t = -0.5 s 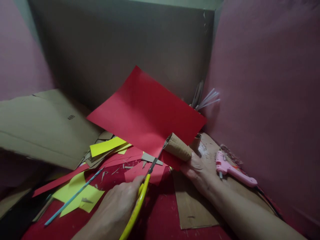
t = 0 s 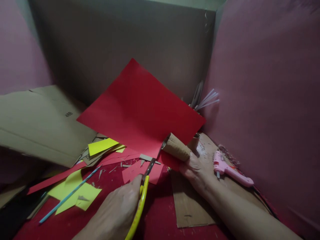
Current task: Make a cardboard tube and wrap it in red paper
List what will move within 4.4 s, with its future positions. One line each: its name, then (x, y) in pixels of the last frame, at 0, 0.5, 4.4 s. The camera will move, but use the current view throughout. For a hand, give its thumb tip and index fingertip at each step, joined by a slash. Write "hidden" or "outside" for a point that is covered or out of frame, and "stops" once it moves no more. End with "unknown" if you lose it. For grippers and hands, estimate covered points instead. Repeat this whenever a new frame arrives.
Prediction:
yellow-handled scissors: (145, 184) (144, 182) (97, 176)
large red paper sheet: (141, 113) (136, 115) (142, 149)
left hand: (143, 193)/(146, 194) (140, 194)/(144, 193) (110, 187)/(115, 177)

